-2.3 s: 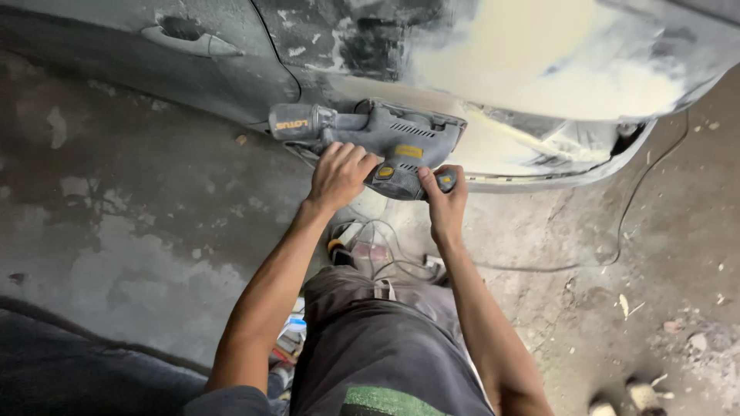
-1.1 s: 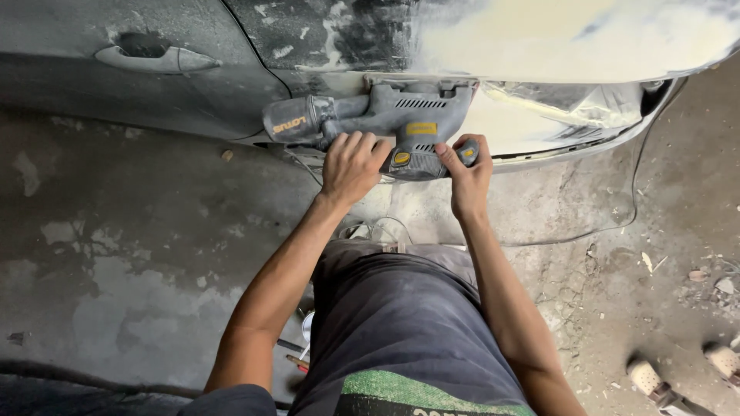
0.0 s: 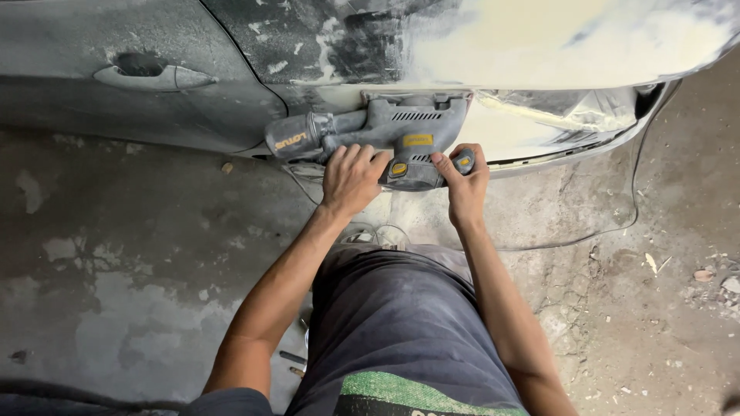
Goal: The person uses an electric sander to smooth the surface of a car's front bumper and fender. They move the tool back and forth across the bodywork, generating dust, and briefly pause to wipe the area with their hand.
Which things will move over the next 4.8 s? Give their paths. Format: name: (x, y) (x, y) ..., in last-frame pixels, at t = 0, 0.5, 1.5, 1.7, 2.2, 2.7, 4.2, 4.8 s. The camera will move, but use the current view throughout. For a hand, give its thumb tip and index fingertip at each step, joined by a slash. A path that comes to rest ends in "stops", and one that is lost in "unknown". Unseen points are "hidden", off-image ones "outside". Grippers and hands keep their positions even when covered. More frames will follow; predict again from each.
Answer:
gray and yellow electric sander: (394, 135) (389, 142) (351, 138) (345, 136) (437, 123) (329, 127) (340, 122) (382, 117)
left hand: (371, 168)/(382, 160) (367, 174)/(379, 164) (330, 172)/(339, 159) (327, 170)/(333, 162) (406, 158)/(413, 151) (309, 163)/(311, 154) (327, 163)/(327, 143) (366, 156)/(371, 141)
right hand: (435, 156)/(451, 160) (429, 161)/(445, 164) (388, 159)/(405, 160) (382, 159)/(401, 158) (483, 148)/(500, 145) (356, 157)/(378, 149) (374, 135)/(392, 139) (430, 116)/(441, 122)

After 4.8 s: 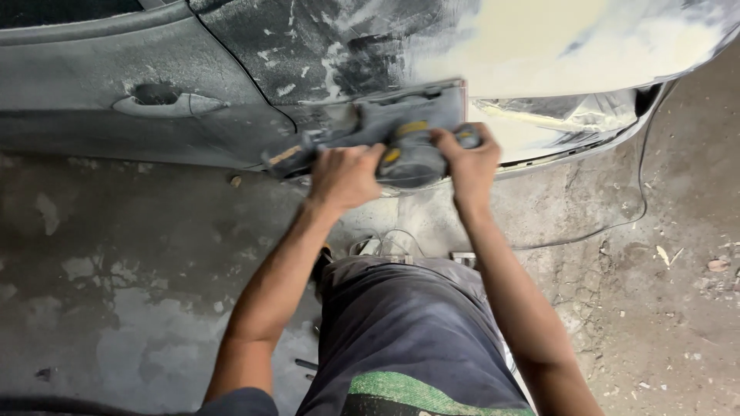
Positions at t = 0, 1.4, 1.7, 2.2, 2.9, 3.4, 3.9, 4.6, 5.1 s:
gray and yellow electric sander: (391, 134) (380, 140) (425, 140) (400, 149) (426, 144) (383, 148) (434, 144) (379, 147) (440, 145)
left hand: (376, 171)/(380, 156) (367, 179)/(369, 162) (404, 174)/(415, 159) (386, 181)/(395, 169) (411, 186)/(412, 174) (371, 191)/(372, 178) (420, 183)/(424, 175) (371, 186)/(370, 179) (423, 186)/(426, 177)
right hand: (437, 132)/(447, 136) (421, 140)/(433, 144) (477, 147)/(489, 153) (447, 161)/(458, 164) (466, 162)/(487, 154) (417, 171)/(442, 156) (479, 164)/(500, 156) (413, 172)/(438, 156) (483, 165)/(505, 154)

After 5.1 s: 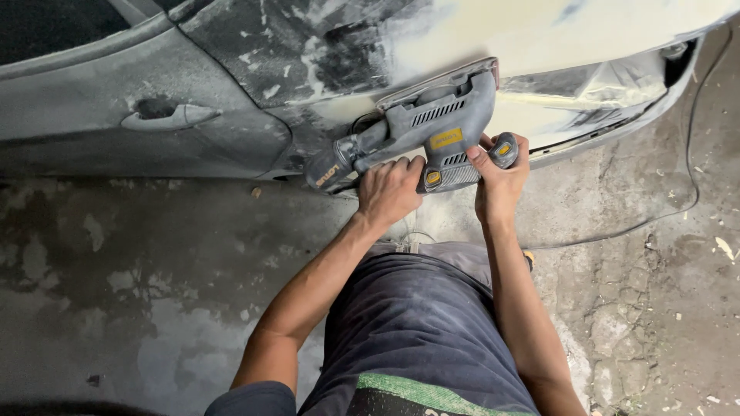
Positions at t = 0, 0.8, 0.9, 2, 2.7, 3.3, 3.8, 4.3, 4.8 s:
gray and yellow electric sander: (424, 134) (284, 147) (279, 150) (367, 140) (325, 164) (359, 152) (355, 156) (344, 165) (357, 158)
left hand: (412, 179)/(415, 170) (286, 190)/(281, 171) (279, 193)/(276, 173) (362, 182)/(363, 169) (326, 204)/(321, 186) (378, 200)/(361, 180) (378, 200)/(359, 184) (370, 204)/(353, 186) (382, 202)/(363, 181)
right hand: (470, 151)/(497, 138) (304, 179)/(335, 162) (302, 181)/(332, 162) (404, 163)/(429, 147) (317, 188)/(346, 162) (333, 186)/(358, 146) (330, 191)/(351, 151) (322, 193)/(346, 137) (335, 187)/(357, 142)

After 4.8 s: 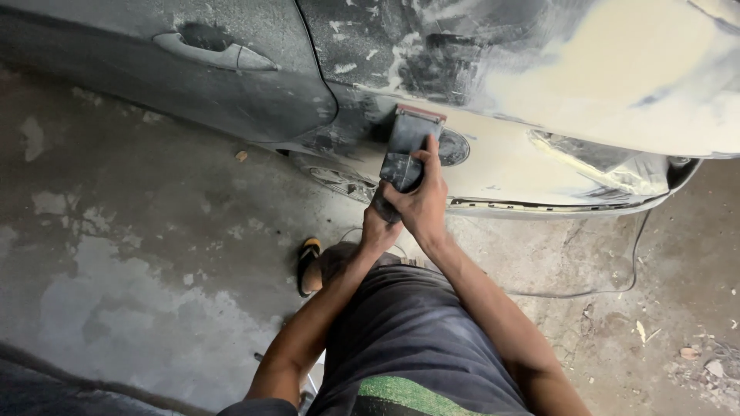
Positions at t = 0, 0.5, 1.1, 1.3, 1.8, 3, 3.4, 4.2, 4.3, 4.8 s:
gray and yellow electric sander: (407, 159) (418, 159) (427, 166) (433, 165) (442, 168) (455, 170) (446, 172) (468, 181) (475, 175) (491, 177)
left hand: (409, 208)/(396, 183) (417, 211)/(410, 190) (429, 218)/(417, 191) (434, 217)/(420, 187) (440, 219)/(430, 197) (452, 220)/(441, 199) (446, 218)/(430, 193) (462, 227)/(450, 200) (466, 225)/(457, 202) (482, 226)/(471, 207)
right hand: (386, 182)/(422, 146) (398, 187)/(437, 146) (412, 194)/(446, 159) (416, 191)/(446, 162) (427, 197)/(456, 167) (441, 201)/(468, 170) (431, 198)/(456, 168) (454, 207)/(481, 176) (462, 206)/(489, 174) (479, 208)/(510, 176)

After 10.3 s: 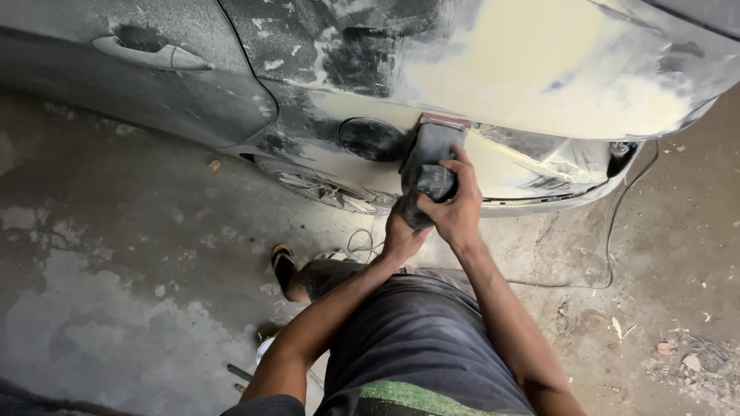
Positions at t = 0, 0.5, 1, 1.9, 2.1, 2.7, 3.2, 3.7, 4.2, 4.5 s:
gray and yellow electric sander: (432, 169) (441, 168) (447, 166) (431, 164) (400, 157) (462, 163) (528, 168) (519, 162) (423, 147) (376, 145)
left hand: (436, 220)/(422, 196) (445, 218)/(434, 194) (444, 214)/(435, 194) (419, 208)/(412, 189) (382, 200)/(384, 186) (440, 196)/(449, 190) (506, 201)/(514, 193) (496, 197)/(506, 186) (393, 183)/(408, 170) (351, 185)/(361, 170)
right hand: (421, 193)/(443, 162) (433, 194)/(456, 162) (442, 195)/(469, 165) (449, 192)/(478, 165) (424, 184)/(457, 167) (505, 183)/(520, 182) (578, 190)/(592, 189) (570, 185)/(586, 186) (462, 168)/(479, 175) (409, 168)/(431, 173)

